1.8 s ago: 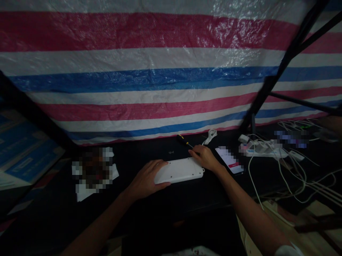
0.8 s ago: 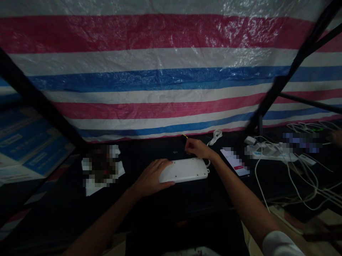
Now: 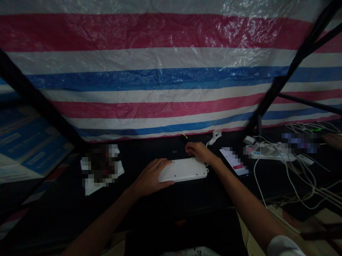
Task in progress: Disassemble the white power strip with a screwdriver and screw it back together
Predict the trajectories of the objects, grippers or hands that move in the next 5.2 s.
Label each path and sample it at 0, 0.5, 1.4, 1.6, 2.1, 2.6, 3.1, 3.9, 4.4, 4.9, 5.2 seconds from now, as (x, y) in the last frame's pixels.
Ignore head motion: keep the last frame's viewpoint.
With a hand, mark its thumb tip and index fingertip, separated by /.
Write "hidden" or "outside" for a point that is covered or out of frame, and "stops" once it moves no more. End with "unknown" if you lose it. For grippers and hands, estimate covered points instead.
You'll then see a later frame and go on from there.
right hand: (188, 151)/(186, 153) (189, 151)/(185, 154) (193, 156)/(191, 160) (194, 157)/(191, 161) (201, 158)/(197, 160) (205, 173)/(203, 174) (206, 173)/(201, 174) (211, 176)/(201, 173) (213, 176)/(202, 175) (214, 174)/(204, 175) (210, 175)/(205, 176)

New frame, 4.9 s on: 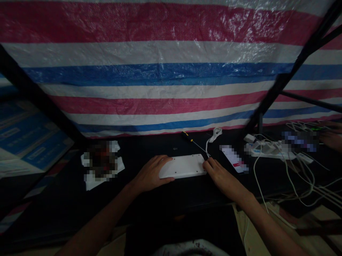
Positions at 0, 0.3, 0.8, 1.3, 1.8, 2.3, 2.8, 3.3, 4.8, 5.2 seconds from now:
right hand: (214, 171)/(204, 172) (210, 172)/(205, 173) (210, 170)/(204, 172) (207, 172)/(202, 169) (206, 170)/(202, 169) (192, 153)/(189, 151) (177, 150)/(176, 149) (187, 148)/(185, 150) (202, 175)/(195, 174) (200, 174)/(194, 173)

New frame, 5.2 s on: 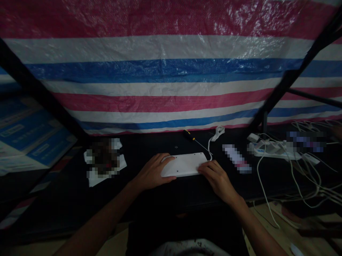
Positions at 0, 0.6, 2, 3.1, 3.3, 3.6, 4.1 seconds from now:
right hand: (203, 173)/(196, 172) (184, 153)/(182, 147) (179, 146)/(178, 147) (181, 151)/(178, 152) (181, 155)/(179, 156) (180, 156)/(180, 159) (184, 149)/(183, 150)

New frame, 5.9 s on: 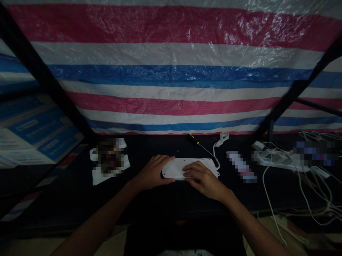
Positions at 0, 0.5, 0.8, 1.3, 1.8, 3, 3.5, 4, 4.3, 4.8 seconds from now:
left hand: (174, 181)/(176, 158) (173, 181)/(173, 156) (174, 182)/(174, 156) (167, 181)/(164, 154) (165, 178)/(162, 151) (167, 177)/(166, 156) (168, 178)/(166, 158) (167, 177)/(166, 154) (167, 177)/(166, 155) (171, 180)/(173, 159)
right hand: (187, 179)/(184, 180) (183, 150)/(181, 149) (181, 150)/(178, 151) (174, 153)/(173, 155) (166, 157)/(164, 158) (179, 151)/(178, 151) (168, 169)/(167, 170) (165, 173)/(164, 175) (164, 176)/(167, 175) (198, 146)/(199, 144)

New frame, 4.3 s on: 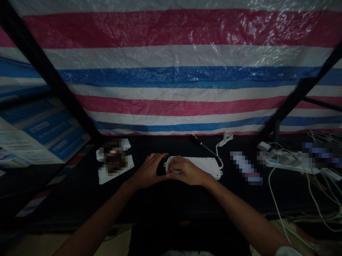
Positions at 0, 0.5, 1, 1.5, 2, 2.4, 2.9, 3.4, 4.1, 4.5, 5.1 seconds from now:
black and yellow screwdriver: (199, 142) (198, 140) (191, 144) (194, 144) (193, 145) (191, 141) (217, 123) (218, 123) (219, 125) (215, 126) (214, 127)
left hand: (171, 177)/(170, 155) (175, 180)/(177, 160) (181, 177)/(182, 159) (179, 177)/(180, 158) stops
right hand: (168, 176)/(170, 175) (201, 147)/(202, 144) (197, 148)/(195, 147) (200, 146)/(199, 147) (201, 147)/(199, 146) (199, 142)/(196, 141) (214, 131)/(206, 137) (214, 131)/(207, 138) (213, 136)/(208, 137) (209, 138)/(206, 140) (208, 139)/(210, 138)

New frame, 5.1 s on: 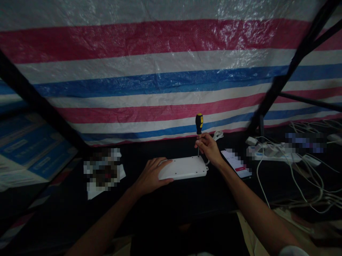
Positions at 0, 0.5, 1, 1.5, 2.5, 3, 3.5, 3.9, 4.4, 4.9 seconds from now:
black and yellow screwdriver: (199, 129) (204, 129) (202, 130) (206, 128) (209, 139) (211, 141) (212, 143) (209, 128) (195, 129) (194, 131)
right hand: (197, 141)/(199, 140) (199, 140)/(202, 139) (198, 140)/(202, 141) (202, 138)/(203, 142) (202, 155)/(209, 154) (204, 156)/(209, 156) (207, 157)/(206, 161) (202, 139)/(200, 142) (194, 140)/(191, 142) (191, 144)/(191, 142)

